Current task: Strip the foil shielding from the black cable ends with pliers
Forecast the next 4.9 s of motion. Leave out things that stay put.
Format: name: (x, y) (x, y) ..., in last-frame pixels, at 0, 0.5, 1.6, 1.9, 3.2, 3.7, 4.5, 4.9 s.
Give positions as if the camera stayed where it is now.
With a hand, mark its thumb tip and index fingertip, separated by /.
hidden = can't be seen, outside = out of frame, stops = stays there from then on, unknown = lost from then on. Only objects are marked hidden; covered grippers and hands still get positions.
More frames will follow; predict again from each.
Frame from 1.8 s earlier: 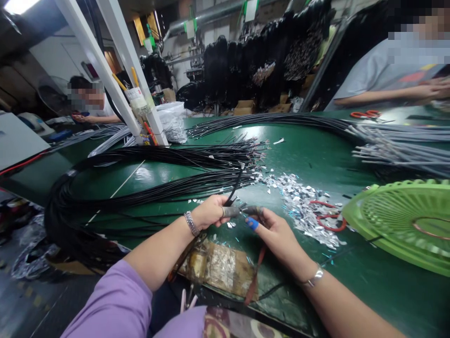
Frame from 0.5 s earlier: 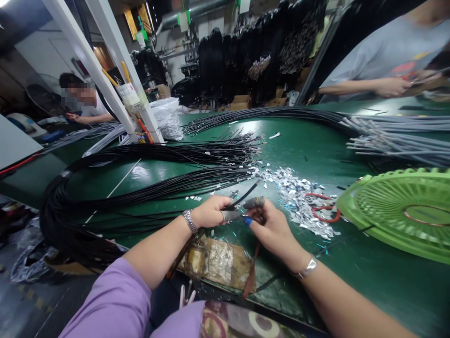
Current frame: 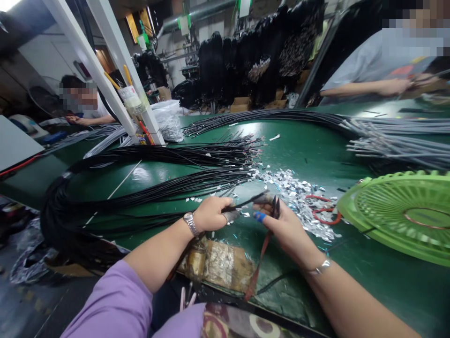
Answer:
black cable: (236, 207) (238, 215) (229, 196) (236, 207) (239, 214) (235, 203) (231, 204) (232, 200)
red-handled pliers: (274, 215) (262, 221) (268, 219) (269, 220) (264, 222) (263, 221) (260, 226) (260, 215)
left hand: (238, 215)/(231, 216) (240, 226)/(229, 225) (242, 213)/(234, 212) (231, 215)/(229, 216) (239, 224)/(235, 223) (248, 219)/(236, 219) (242, 225)/(232, 227) (234, 208)/(227, 214)
right hand: (249, 213)/(253, 204) (246, 220)/(250, 217) (250, 206)/(249, 210) (248, 206)/(249, 216) (243, 215)/(251, 220) (244, 213)/(248, 218) (241, 220)/(244, 224) (248, 209)/(244, 203)

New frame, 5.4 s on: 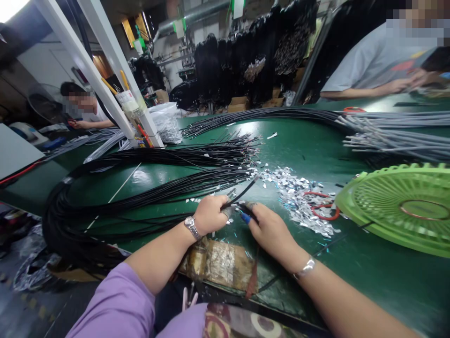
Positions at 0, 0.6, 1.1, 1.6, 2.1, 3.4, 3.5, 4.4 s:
red-handled pliers: (248, 213) (250, 212) (250, 214) (250, 215) (246, 215) (255, 225) (257, 227) (259, 230)
right hand: (247, 215)/(241, 215) (242, 212)/(250, 221) (238, 213)/(241, 219) (239, 215)/(243, 220) (237, 216)/(240, 222) (240, 210)/(242, 221) (240, 210)/(242, 222) (238, 213)/(241, 220)

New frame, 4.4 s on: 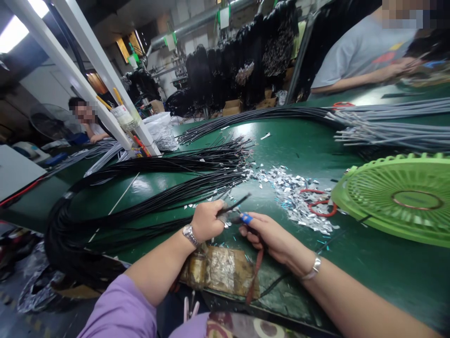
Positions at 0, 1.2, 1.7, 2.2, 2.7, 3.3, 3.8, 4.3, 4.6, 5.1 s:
red-handled pliers: (257, 233) (254, 220) (257, 218) (255, 219) (255, 219) (266, 213) (257, 218) (266, 212) (259, 215) (258, 217)
left hand: (224, 214)/(225, 216) (231, 217)/(225, 222) (235, 213)/(226, 220) (233, 220)/(227, 224) (236, 221)/(228, 223) (234, 211)/(227, 216) (232, 214)/(227, 217) (234, 211)/(229, 216) (238, 216)/(233, 220) (235, 221)/(231, 224)
right hand: (235, 217)/(240, 223) (241, 209)/(241, 218) (243, 214)/(244, 212) (240, 217)/(244, 220) (243, 210)/(245, 221) (245, 205)/(246, 205) (247, 216)/(240, 208) (246, 203)/(246, 206) (239, 209)/(244, 216) (241, 218)/(243, 216)

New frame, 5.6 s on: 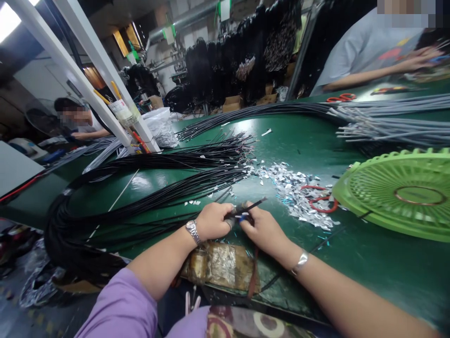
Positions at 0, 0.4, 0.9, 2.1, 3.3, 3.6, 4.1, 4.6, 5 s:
black cable: (238, 213) (234, 205) (226, 203) (227, 196) (235, 209) (232, 202) (222, 198) (228, 198) (229, 199)
red-handled pliers: (251, 221) (258, 215) (256, 220) (257, 212) (256, 217) (259, 216) (273, 203) (259, 210) (257, 210)
left hand: (231, 220)/(230, 222) (240, 218)/(234, 218) (241, 222)/(231, 223) (238, 210)/(229, 212) (235, 219)/(231, 219) (242, 218)/(232, 219) (235, 207)/(226, 210) (241, 211)/(230, 215) (240, 211)/(232, 215)
right hand: (243, 218)/(243, 217) (237, 213)/(241, 215) (240, 219)/(239, 219) (237, 208)/(240, 217) (240, 220)/(248, 226) (237, 219)/(250, 224) (254, 196)/(261, 204) (238, 213)/(239, 195) (236, 214)/(238, 197)

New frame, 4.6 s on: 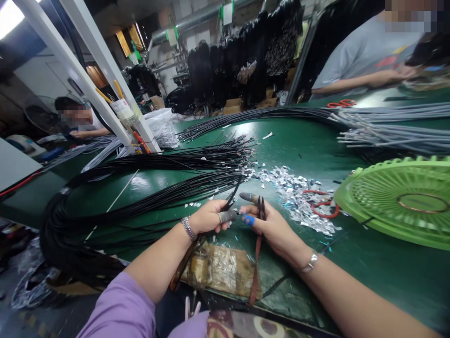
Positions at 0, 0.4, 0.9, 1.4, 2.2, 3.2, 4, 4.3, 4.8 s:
red-handled pliers: (261, 213) (258, 213) (251, 219) (262, 211) stops
left hand: (243, 214)/(231, 218) (241, 214)/(233, 218) (227, 215)/(226, 216) (233, 213)/(225, 216) (237, 211)/(229, 215) (241, 212)/(229, 215) (242, 212)/(230, 215) (245, 214)/(231, 217) (246, 216)/(232, 216)
right hand: (240, 216)/(241, 197) (238, 217)/(240, 200) (238, 223)/(241, 210) (242, 210)/(247, 206) (241, 213)/(244, 201) (238, 214)/(244, 201) (245, 210)/(246, 203) (244, 208)/(245, 204) (241, 210)/(245, 209)

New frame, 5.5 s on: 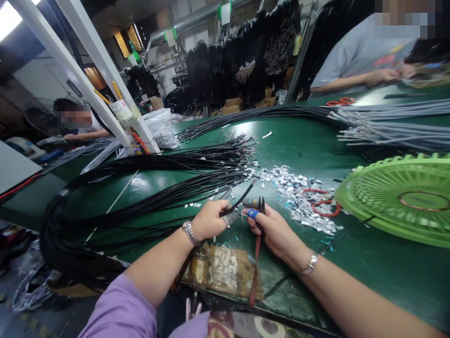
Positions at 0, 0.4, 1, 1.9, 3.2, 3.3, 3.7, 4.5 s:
black cable: (233, 207) (233, 207) (233, 206) (234, 206) (229, 208) (214, 203) (95, 305) (153, 334)
red-handled pliers: (261, 212) (256, 214) (260, 221) (260, 221) (256, 233) (265, 222) (259, 243) (220, 314)
left hand: (242, 215)/(229, 219) (241, 215)/(229, 218) (235, 214)/(231, 215) (239, 220)/(236, 213) (247, 239)/(234, 220) (240, 232)/(225, 214) outside/(139, 302) outside/(177, 330)
right hand: (243, 209)/(244, 209) (239, 217)/(240, 205) (241, 213)/(244, 214) (245, 217)/(245, 217) (242, 234)/(244, 233) (244, 228)/(244, 226) (239, 255)/(239, 247) (199, 307)/(213, 330)

